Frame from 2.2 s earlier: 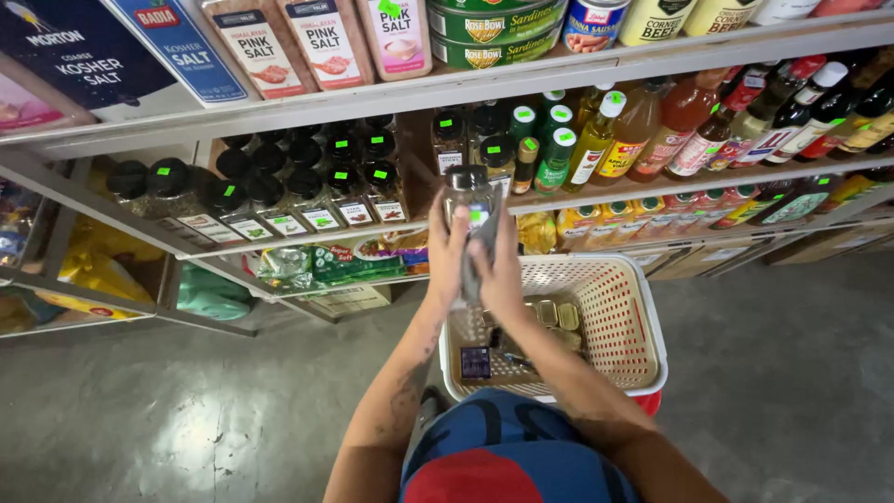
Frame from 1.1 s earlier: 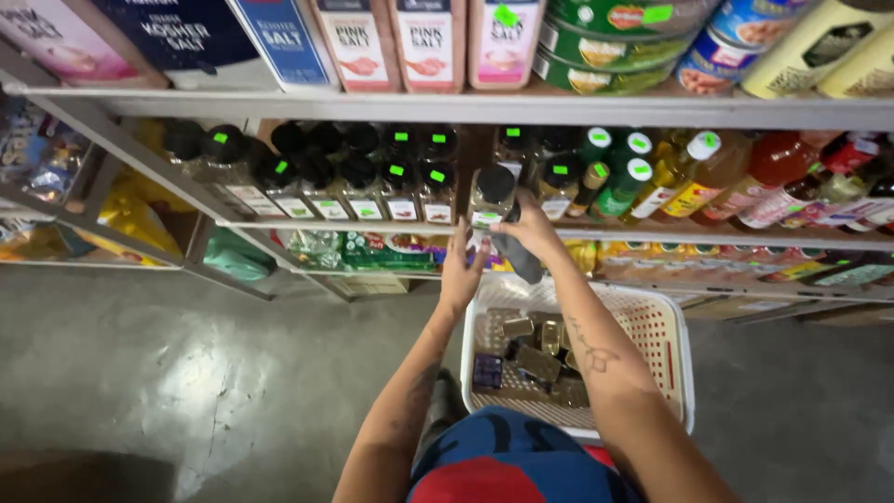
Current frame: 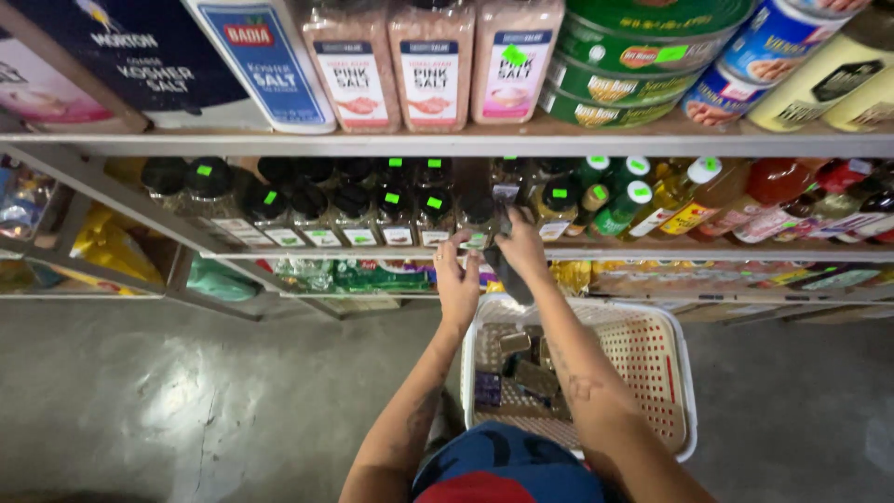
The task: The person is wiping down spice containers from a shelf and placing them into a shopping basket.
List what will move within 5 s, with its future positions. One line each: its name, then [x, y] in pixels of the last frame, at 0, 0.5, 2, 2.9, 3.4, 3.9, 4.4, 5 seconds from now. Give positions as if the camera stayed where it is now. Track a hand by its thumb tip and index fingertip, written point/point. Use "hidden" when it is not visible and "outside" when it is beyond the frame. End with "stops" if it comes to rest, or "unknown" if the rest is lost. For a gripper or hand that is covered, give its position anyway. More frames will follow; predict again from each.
gray cleaning cloth: [510, 274] hidden [551, 256] [555, 288] [556, 284] [555, 302] [552, 305] [564, 281]
black-lidded green herb jar: [475, 224] hidden [494, 238] stops
black-lidded cinnamon stick jar: [507, 180] hidden [545, 250] [545, 261] [542, 250] [544, 266] [541, 266] [549, 251]
left hand: [475, 251]/[472, 234] [505, 139]/[493, 142] [549, 253]/[531, 229] [546, 244]/[533, 223] [564, 245]/[538, 215] [551, 244]/[537, 242] [551, 244]/[534, 236] [548, 241]/[528, 223]
right hand: [496, 237]/[505, 206] [506, 183]/[510, 151] [546, 259]/[556, 236] [558, 249]/[572, 227] [592, 262]/[591, 247] [552, 257]/[572, 229] [564, 262]/[560, 241] [578, 263]/[590, 235]

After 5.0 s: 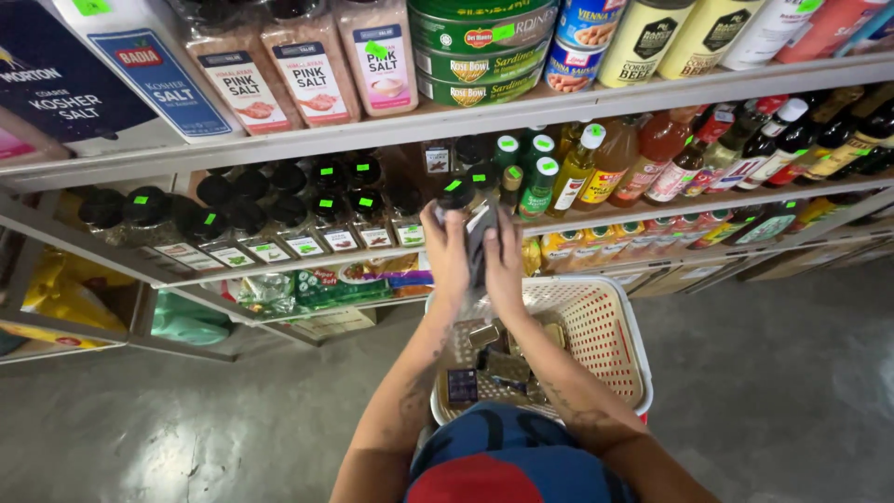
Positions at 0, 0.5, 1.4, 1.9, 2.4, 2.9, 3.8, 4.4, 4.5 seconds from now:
gray cleaning cloth: [479, 249] [470, 262] [487, 270] [465, 264] [481, 261] [473, 277] [458, 245] [455, 234] [480, 264]
black-lidded cinnamon stick jar: [462, 224] [461, 239] [467, 239] [459, 237] [458, 226] [453, 238] [444, 232] [449, 236] [452, 244]
left hand: [455, 212]/[441, 202] [463, 213]/[439, 204] [456, 221]/[441, 198] [450, 216]/[442, 208] [462, 215]/[430, 192] [443, 215]/[428, 213] [423, 196]/[424, 196] [438, 211]/[426, 213] [440, 203]/[430, 201]
right hand: [488, 229]/[496, 203] [458, 230]/[473, 195] [491, 224]/[489, 208] [467, 221]/[474, 188] [497, 218]/[482, 220] [468, 219]/[471, 196] [456, 223]/[462, 197] [447, 223]/[462, 184] [474, 206]/[465, 181]

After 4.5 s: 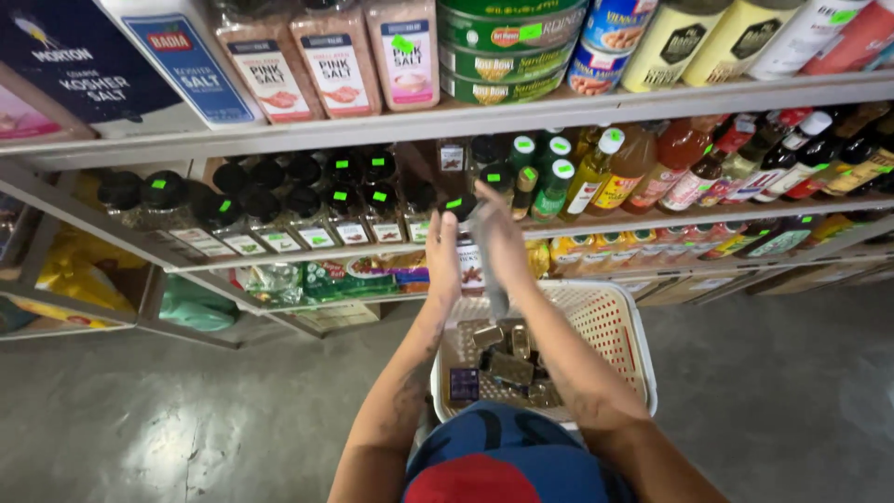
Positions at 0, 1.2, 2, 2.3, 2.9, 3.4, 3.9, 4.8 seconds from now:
gray cleaning cloth: [489, 265] [495, 271] [489, 256] [482, 252] [492, 238] [470, 216] [522, 303] [454, 217]
black-lidded cinnamon stick jar: [462, 245] [462, 244] [470, 249] [462, 242] [477, 228] [453, 231] [481, 260] [429, 160]
left hand: [452, 203]/[442, 200] [424, 213]/[448, 198] [441, 204]/[452, 201] [434, 202]/[448, 200] [467, 216]/[461, 206] [432, 217]/[459, 226] [450, 221]/[458, 224] [423, 151]/[410, 146]
right hand: [487, 208]/[479, 182] [506, 209]/[490, 212] [492, 205]/[490, 203] [487, 221]/[482, 203] [484, 217]/[513, 180] [454, 232]/[472, 189] [477, 290]/[488, 237] [430, 175]/[449, 142]

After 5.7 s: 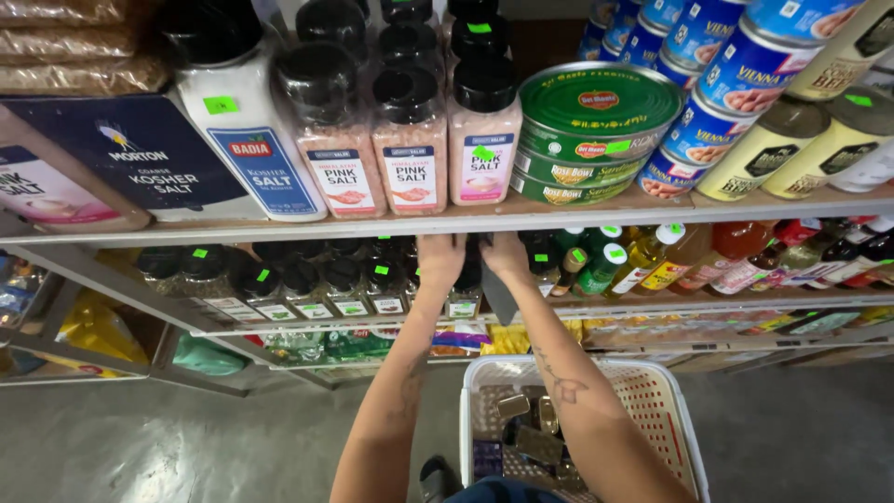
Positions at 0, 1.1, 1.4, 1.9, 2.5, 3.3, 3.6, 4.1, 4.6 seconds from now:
gray cleaning cloth: [496, 293] [503, 300] [572, 366] [575, 393] [578, 425] [573, 470] [557, 462] [564, 411] [609, 436]
black-lidded cinnamon stick jar: hidden [515, 259] [565, 315] [586, 383] [562, 392] [539, 427] [545, 443] [554, 428] [592, 383]
left hand: [465, 227]/[457, 227] [491, 262]/[509, 229] [545, 339]/[555, 283] [581, 395]/[589, 351] [567, 356]/[517, 331] [527, 380]/[514, 346] [552, 404]/[513, 358] [552, 404]/[532, 354] [580, 350]/[545, 319]
right hand: [481, 240]/[493, 230] [494, 261]/[527, 226] [554, 330]/[575, 287] [584, 345]/[580, 332] [576, 379]/[585, 340] [580, 379]/[554, 402] [567, 471]/[583, 399] [534, 426]/[570, 384] [621, 367]/[599, 388]

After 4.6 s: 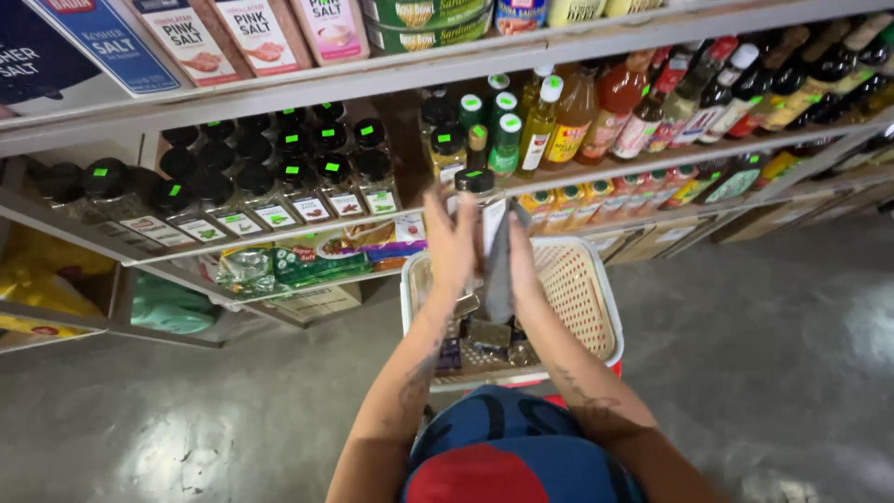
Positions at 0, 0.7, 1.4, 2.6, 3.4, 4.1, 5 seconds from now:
gray cleaning cloth: [500, 263] [490, 231] [483, 251] [447, 214] [477, 251] [468, 257] [489, 253]
black-lidded cinnamon stick jar: [479, 217] [465, 222] [460, 236] [413, 206] [447, 234] [444, 235] [460, 244]
left hand: [472, 194]/[446, 177] [458, 197]/[435, 194] [462, 204]/[443, 190] [369, 172]/[401, 187] [422, 205]/[410, 203] [428, 217]/[420, 206] [445, 215]/[430, 202]
right hand: [504, 198]/[491, 225] [470, 186]/[489, 155] [476, 160]/[487, 165] [424, 258]/[429, 228] [445, 184]/[445, 195] [459, 207]/[464, 187] [480, 191]/[468, 179]

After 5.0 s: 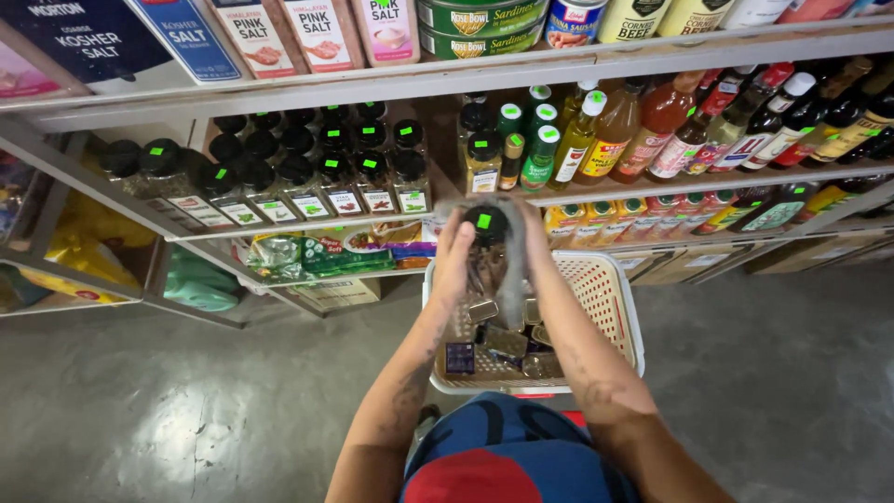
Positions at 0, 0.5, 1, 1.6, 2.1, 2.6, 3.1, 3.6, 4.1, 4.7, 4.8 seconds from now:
gray cleaning cloth: [514, 263] [479, 268] [472, 273] [489, 277] [504, 261] [476, 268] [482, 258] [459, 251] [461, 247] [438, 273] [445, 284]
black-lidded cinnamon stick jar: [486, 251] [455, 238] [455, 227] [462, 221] [467, 238] [462, 228] [467, 236] [444, 224] [424, 228] [409, 234] [404, 244]
left hand: [475, 221]/[460, 208] [423, 193]/[437, 193] [443, 205]/[427, 194] [427, 204]/[426, 189] [414, 199]/[447, 216] [448, 205]/[435, 195] [493, 262]/[458, 218] [429, 202]/[438, 200] [366, 221]/[408, 217] [362, 221]/[397, 215] [359, 208]/[400, 224]
right hand: [511, 201]/[499, 187] [478, 215]/[479, 208] [473, 219]/[483, 213] [505, 205]/[482, 217] [505, 194]/[488, 191] [456, 219]/[485, 189] [452, 208]/[460, 205] [439, 225]/[463, 171] [438, 231]/[454, 210] [437, 227]/[440, 217] [412, 236]/[434, 217]

